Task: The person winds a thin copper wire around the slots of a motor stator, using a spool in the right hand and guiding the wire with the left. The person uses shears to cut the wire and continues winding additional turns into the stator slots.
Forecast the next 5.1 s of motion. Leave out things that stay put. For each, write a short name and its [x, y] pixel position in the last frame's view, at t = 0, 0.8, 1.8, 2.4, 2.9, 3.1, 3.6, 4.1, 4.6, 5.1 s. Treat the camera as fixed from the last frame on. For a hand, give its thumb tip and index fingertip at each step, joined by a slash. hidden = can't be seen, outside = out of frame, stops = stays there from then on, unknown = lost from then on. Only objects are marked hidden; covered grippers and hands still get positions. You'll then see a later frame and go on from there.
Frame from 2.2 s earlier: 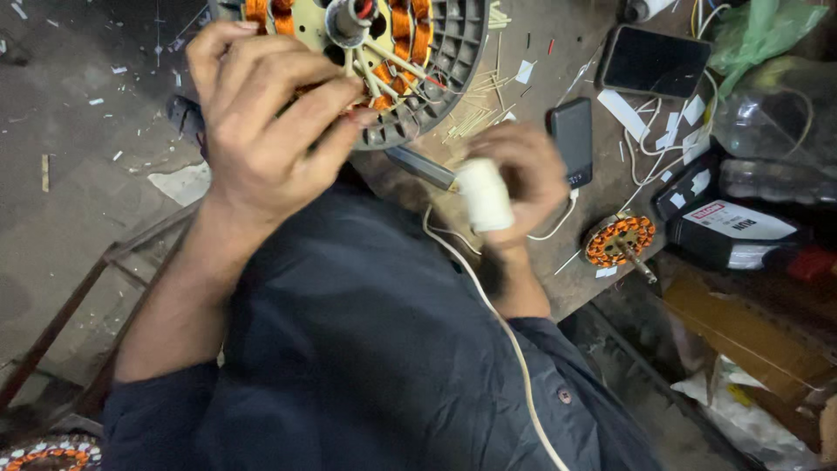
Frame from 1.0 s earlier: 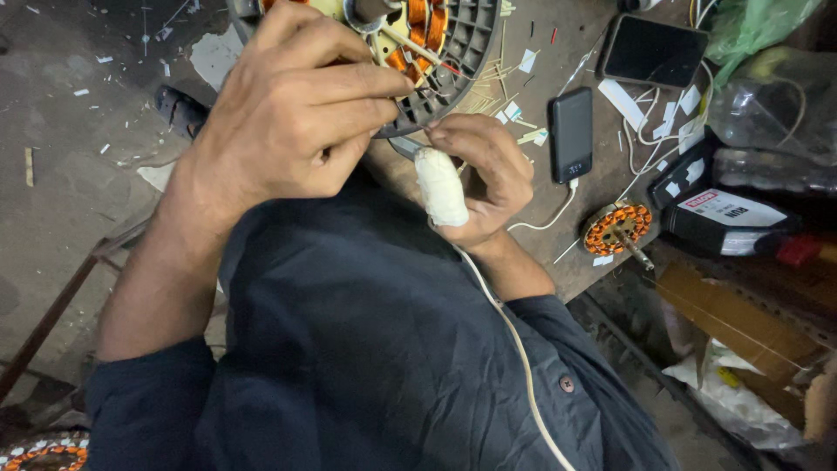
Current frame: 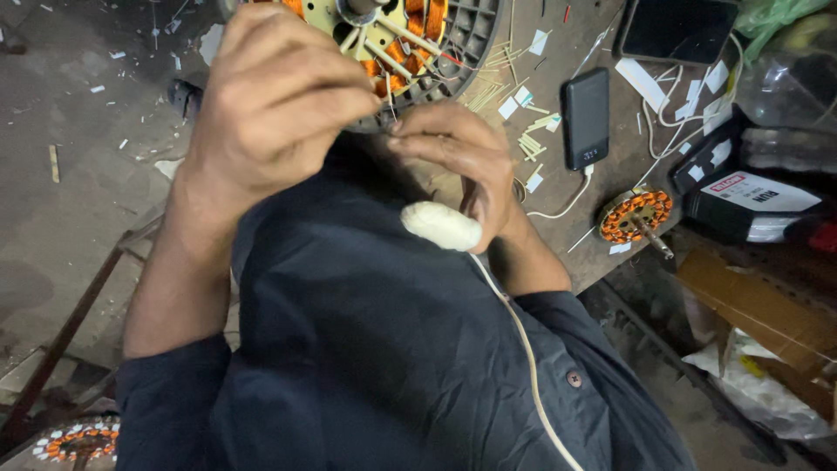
left hand: [349, 104]/[359, 103] [399, 132]/[415, 107] [412, 116]/[433, 103] [398, 123]/[412, 106] [398, 125]/[410, 106] [394, 125]/[411, 107] [389, 130]/[406, 112] [388, 129]/[406, 112] [395, 122]/[409, 109] [398, 123]/[417, 106]
right hand: [408, 218]/[396, 141] [447, 256]/[426, 166] [427, 222]/[443, 156] [403, 209]/[406, 155] [402, 193]/[421, 144] [399, 186]/[416, 131] [397, 181]/[421, 128] [396, 188]/[418, 130] [483, 214]/[446, 124] [417, 179]/[429, 132]

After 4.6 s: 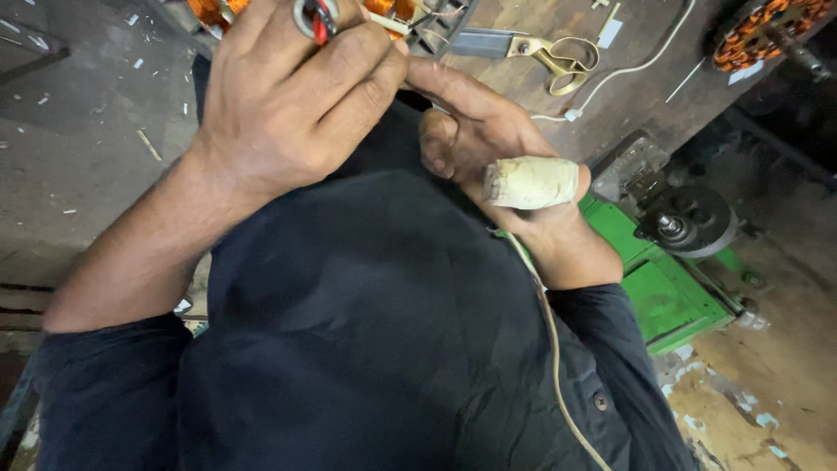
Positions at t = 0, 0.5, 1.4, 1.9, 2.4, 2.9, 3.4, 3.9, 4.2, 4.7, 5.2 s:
left hand: [365, 78]/[378, 58] [370, 77]/[389, 51] [377, 79]/[406, 50] [383, 83]/[406, 73] [386, 80]/[414, 63] [385, 84]/[408, 61] [388, 74]/[412, 59] [388, 78]/[412, 63] [389, 79]/[413, 63] [393, 70]/[414, 60] [398, 76]/[426, 65]
right hand: [483, 200]/[437, 67] [418, 134]/[426, 72] [421, 148]/[420, 70] [464, 178]/[440, 77] [433, 128]/[437, 82] [390, 172]/[452, 51] [439, 168]/[462, 69] [409, 134]/[430, 75] [452, 181]/[443, 102] [442, 90]/[442, 77] [387, 129]/[431, 71]

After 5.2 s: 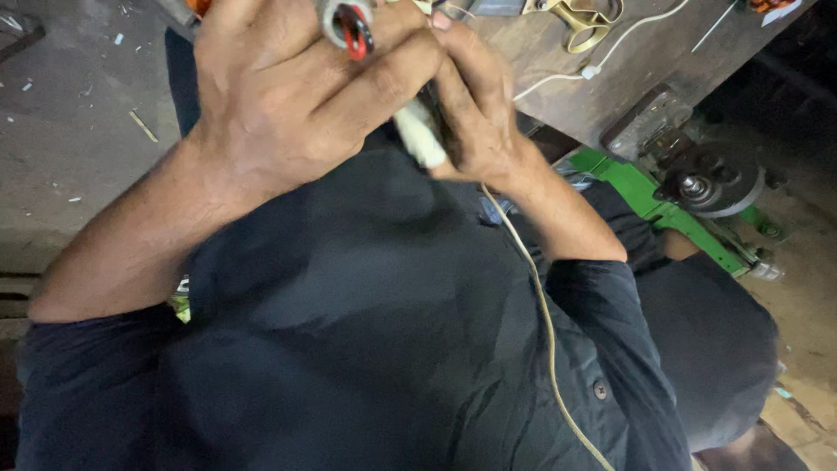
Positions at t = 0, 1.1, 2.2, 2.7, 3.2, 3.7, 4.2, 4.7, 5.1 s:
left hand: [381, 58]/[414, 42] [382, 47]/[414, 26] [385, 59]/[410, 33] [389, 53]/[408, 36] [381, 38]/[402, 31] [395, 52]/[402, 37] [396, 44]/[414, 32] stops
right hand: [385, 113]/[424, 44] [425, 109]/[463, 65] [398, 137]/[434, 34] [418, 99]/[458, 31] [419, 62]/[445, 25] [479, 60]/[480, 30] [407, 90]/[466, 52] [416, 56]/[448, 22] [479, 81]/[459, 50]

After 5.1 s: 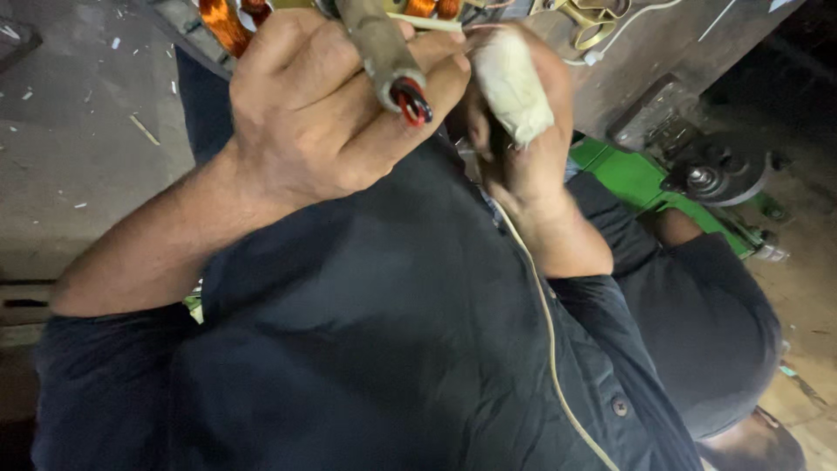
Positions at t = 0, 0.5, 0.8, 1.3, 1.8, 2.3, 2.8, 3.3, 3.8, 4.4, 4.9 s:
left hand: [427, 71]/[446, 59] [421, 64]/[436, 48] [433, 71]/[439, 48] [419, 52]/[428, 41] [408, 72]/[433, 60] [404, 88]/[423, 82] [397, 89]/[412, 80] [398, 95]/[405, 83] [384, 82]/[399, 79] [389, 82]/[403, 82] [397, 87]/[404, 89]
right hand: [496, 100]/[475, 68] [449, 59]/[467, 43] [437, 61]/[460, 31] [476, 97]/[489, 48] [473, 44]/[450, 32] [436, 107]/[440, 76] [466, 88]/[465, 76] [490, 80]/[475, 68] [448, 74]/[459, 56] [469, 91]/[480, 66] [477, 84]/[507, 51]

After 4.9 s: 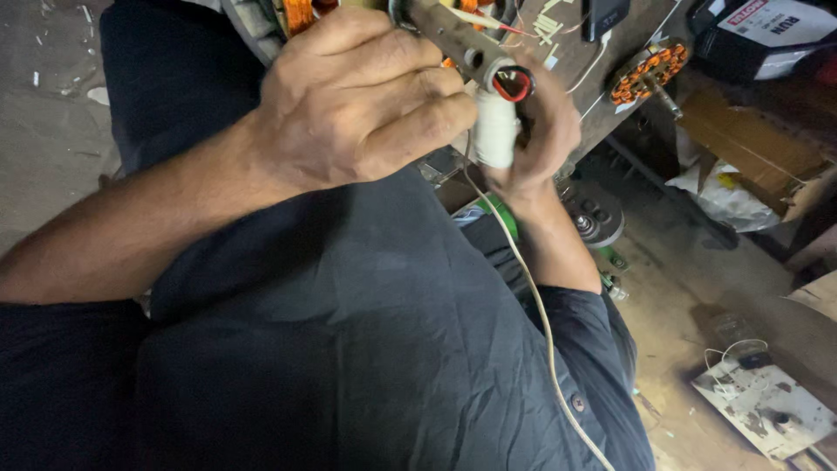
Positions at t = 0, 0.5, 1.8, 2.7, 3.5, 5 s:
left hand: [450, 90]/[455, 92] [453, 86]/[466, 84] [448, 89]/[453, 94] [438, 85]/[439, 104] [431, 86]/[431, 104] [434, 92]/[435, 111]
right hand: [481, 100]/[512, 73] [468, 115]/[471, 90] [467, 118]/[472, 97] [489, 104]/[504, 88] [477, 106]/[491, 105] [485, 114]/[492, 100]

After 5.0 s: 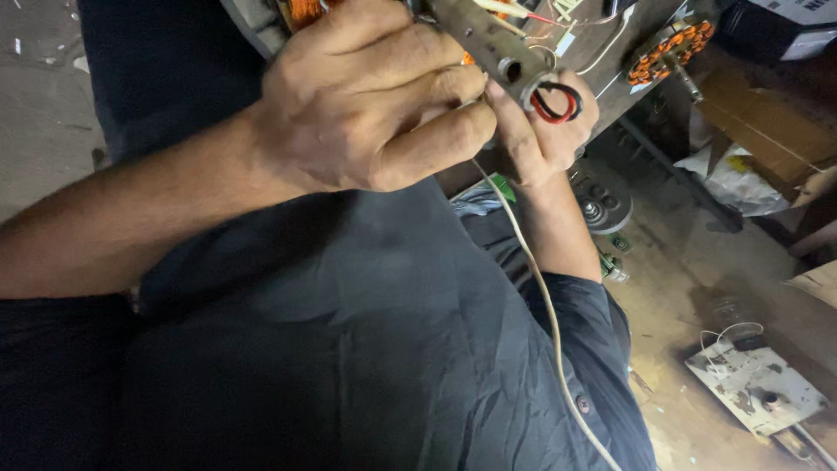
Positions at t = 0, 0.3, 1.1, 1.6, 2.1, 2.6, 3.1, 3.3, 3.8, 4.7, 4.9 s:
copper-wound motor stator with metal shaft and sleeved leads: [424, 10] [424, 10] [424, 10] outside outside [471, 2] outside outside [551, 12] outside outside
left hand: [455, 77]/[453, 98] [457, 85]/[460, 96] [509, 77]/[550, 52] [643, 119]/[538, 1] outside unknown
right hand: [496, 96]/[507, 82] [511, 96]/[505, 77] [544, 93]/[539, 55] [632, 191]/[582, 65] [508, 270]/[645, 159] [480, 238]/[586, 157] [476, 228]/[554, 146] [474, 222]/[563, 140] [496, 243]/[577, 163] [616, 316]/[654, 226] [584, 302]/[700, 176]

